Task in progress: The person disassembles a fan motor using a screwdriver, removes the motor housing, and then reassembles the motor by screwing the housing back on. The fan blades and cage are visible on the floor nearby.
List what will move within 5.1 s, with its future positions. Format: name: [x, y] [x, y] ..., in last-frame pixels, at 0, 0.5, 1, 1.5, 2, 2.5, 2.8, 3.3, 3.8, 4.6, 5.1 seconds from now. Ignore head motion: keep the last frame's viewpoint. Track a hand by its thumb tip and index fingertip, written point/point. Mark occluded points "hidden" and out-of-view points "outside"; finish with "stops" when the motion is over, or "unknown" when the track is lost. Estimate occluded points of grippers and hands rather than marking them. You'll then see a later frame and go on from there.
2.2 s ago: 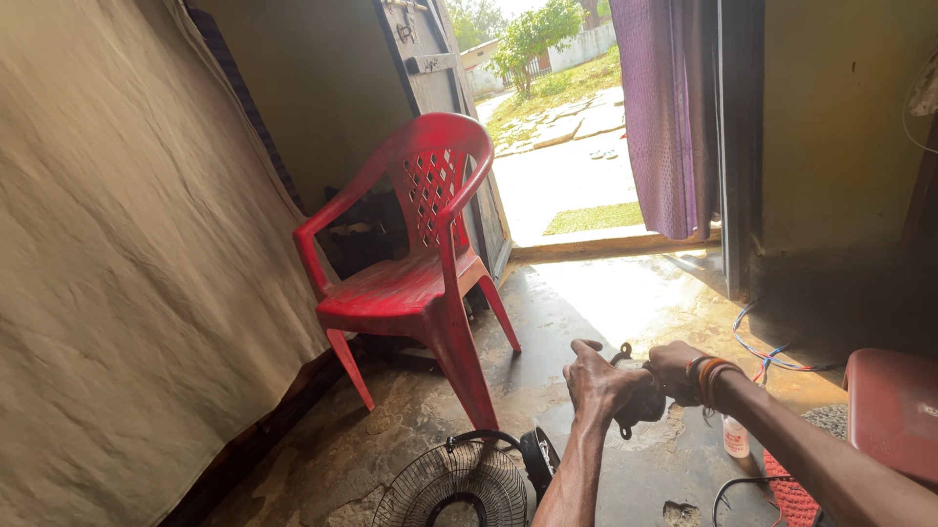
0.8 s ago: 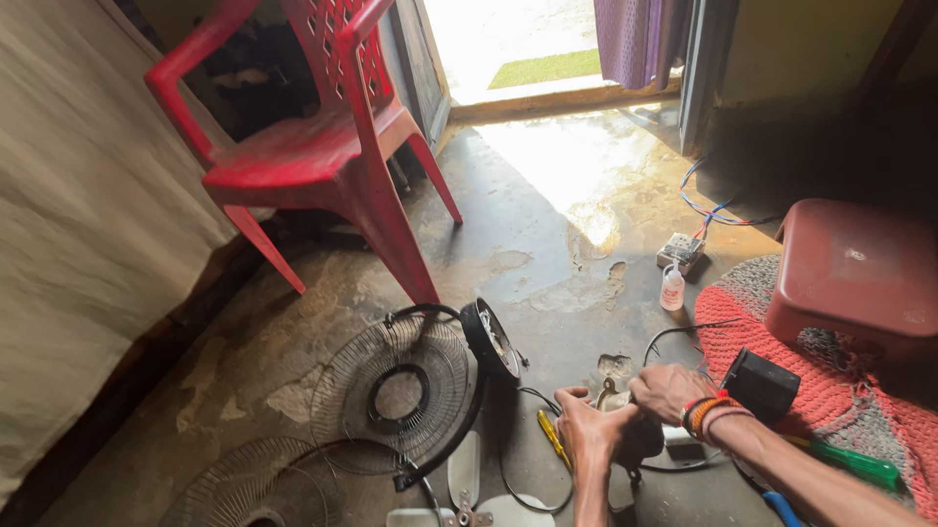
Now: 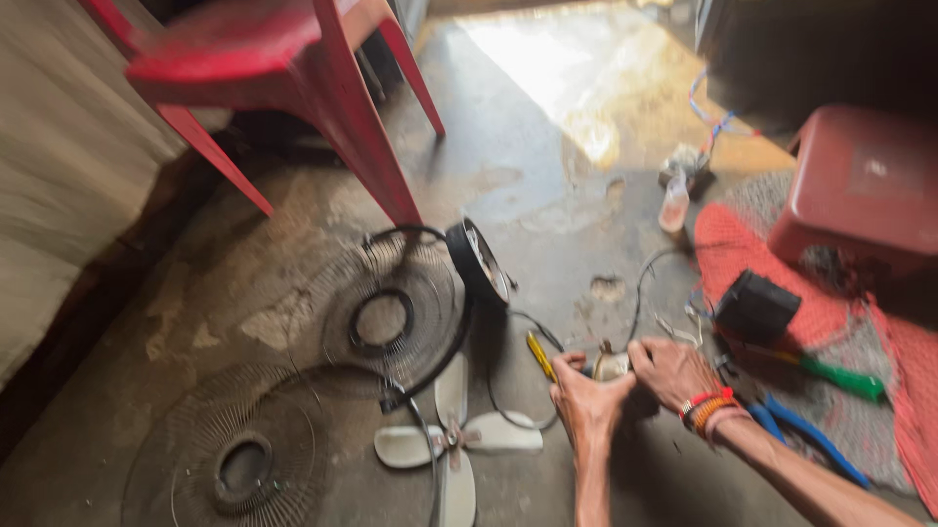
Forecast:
round metal fan motor: [617, 375] [604, 373] [612, 363] [610, 332] [553, 327] [539, 332] [534, 318] [550, 333] [546, 331] [546, 328] [601, 308]
black plastic motor housing: [756, 307] [756, 307] [756, 307] [701, 295] [623, 330] [629, 322] [589, 319] [601, 329] [601, 330] [588, 330] [649, 311]
white cylindrical capacitor with wires: [678, 359] [678, 359] [671, 354] [664, 349] hidden hidden hidden hidden hidden hidden [588, 383]
left hand: [629, 370]/[572, 354] [620, 371]/[569, 356] [621, 356]/[568, 344] [601, 324]/[576, 316] [517, 335]/[546, 328] [510, 330]/[527, 317] [549, 319]/[506, 306] [552, 327]/[548, 314] [547, 323]/[522, 316] [530, 308]/[540, 296] [579, 312]/[578, 293]
right hand: [631, 343]/[640, 359] [624, 346]/[632, 361] [642, 319]/[659, 331] [700, 329]/[710, 254] [632, 361]/[628, 298] [629, 360]/[633, 289] [592, 357]/[602, 285] [598, 365]/[612, 295] [596, 370]/[612, 301] [577, 368]/[597, 293] [651, 299]/[631, 298]

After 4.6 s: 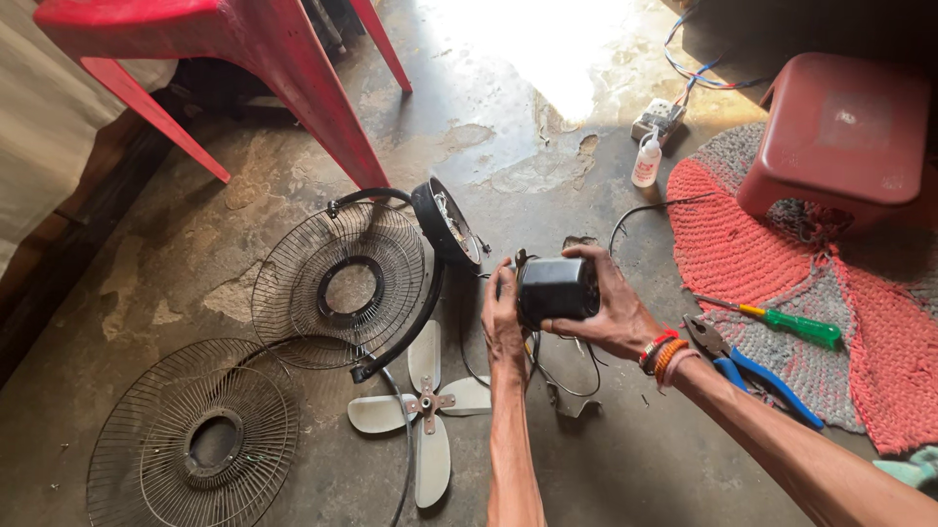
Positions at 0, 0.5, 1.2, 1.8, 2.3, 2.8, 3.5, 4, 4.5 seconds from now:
round metal fan motor: [516, 290] [572, 268] [515, 292] [510, 298] [542, 296] [538, 299] [544, 292] [536, 286] [522, 286]
black plastic motor housing: [558, 290] [620, 269] [608, 265] [661, 266] [645, 271] [645, 271] [649, 265] [644, 279] [644, 279]
white cylindrical capacitor with wires: hidden [559, 344] [574, 336] [590, 335] [580, 343] [585, 344] stops
left hand: [499, 270]/[510, 258] [549, 272]/[548, 253] [472, 289]/[497, 288] [466, 298]/[491, 292] [499, 294]/[539, 293] [502, 304]/[540, 296] [546, 290]/[507, 274] [495, 288]/[497, 272] [509, 283]/[472, 280]
right hand: [547, 330]/[567, 253] [622, 257]/[602, 257] [608, 263]/[612, 237] [642, 258]/[695, 233] [568, 282]/[571, 273] [567, 287]/[570, 282] [611, 290]/[612, 283] [576, 321]/[578, 311] [523, 261]/[531, 259]

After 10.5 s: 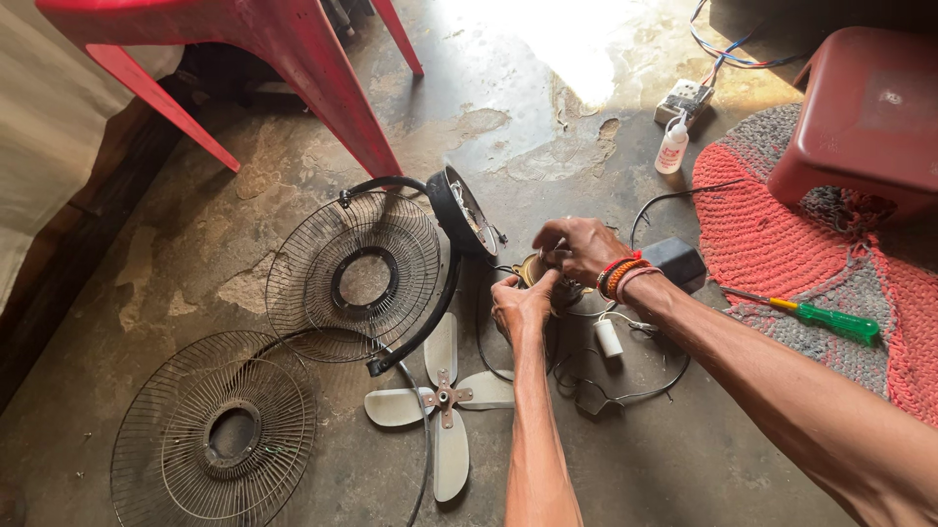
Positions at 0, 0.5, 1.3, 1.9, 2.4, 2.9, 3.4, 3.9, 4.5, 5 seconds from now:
small bent metal bracket: [591, 403] [591, 403] [591, 403] [592, 322] [592, 254] [588, 228] [578, 232] [560, 256] stops
right hand: [547, 255]/[539, 244] [552, 256]/[547, 249] [596, 261]/[588, 279] [578, 390]/[578, 377] [587, 263]/[598, 270] [575, 228]/[580, 228] [574, 229]/[581, 226] [541, 237]/[546, 225] [543, 253]/[540, 249] [549, 257]/[547, 252]

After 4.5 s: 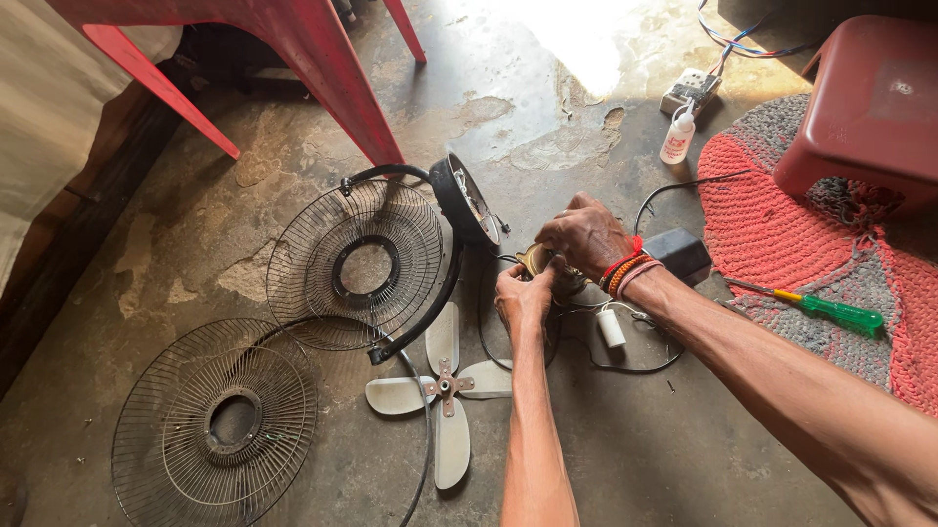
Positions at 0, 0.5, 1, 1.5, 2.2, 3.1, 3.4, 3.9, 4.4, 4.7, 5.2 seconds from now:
right hand: [546, 245]/[543, 241] [553, 249]/[550, 244] [551, 247]/[546, 241] [552, 248]/[551, 240] [559, 244]/[551, 240] [568, 237]/[555, 234] [565, 236]/[556, 234] [546, 238]/[556, 233] [540, 235]/[557, 226] [544, 242]/[552, 231] [542, 240]/[551, 233]

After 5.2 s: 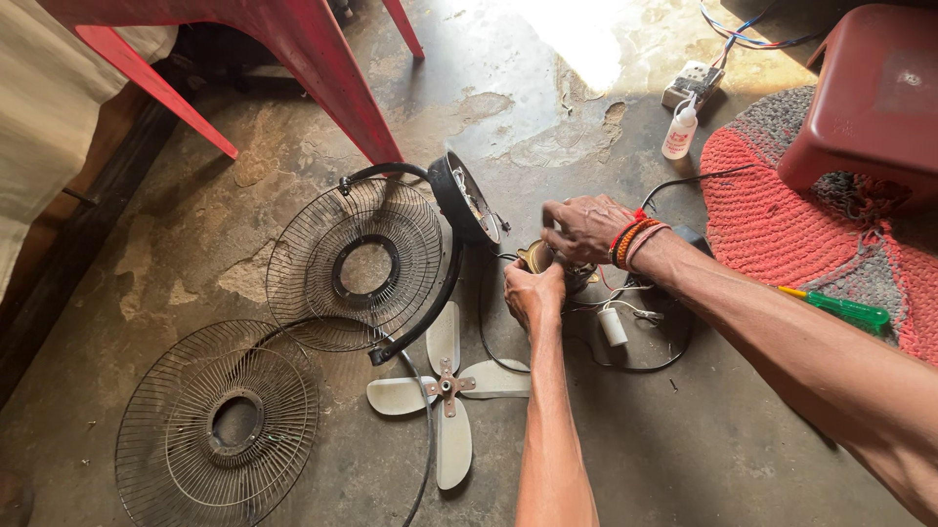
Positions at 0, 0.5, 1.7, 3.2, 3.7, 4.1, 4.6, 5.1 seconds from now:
round metal fan motor: [555, 263] [558, 264] [562, 260] [561, 257] [568, 252] [578, 251] stops
left hand: [564, 253]/[521, 263] [568, 252]/[523, 262] [569, 252]/[525, 261] [568, 248]/[513, 262] [588, 246]/[518, 262] [588, 245]/[570, 229] [583, 234]/[568, 229] [594, 229]/[572, 225]
right hand: [547, 235]/[557, 228] [548, 234]/[562, 225] [551, 235]/[565, 226] [599, 221]/[600, 223] [600, 248]/[615, 249] [602, 242]/[606, 237] [593, 240]/[603, 238] [596, 235]/[601, 228]

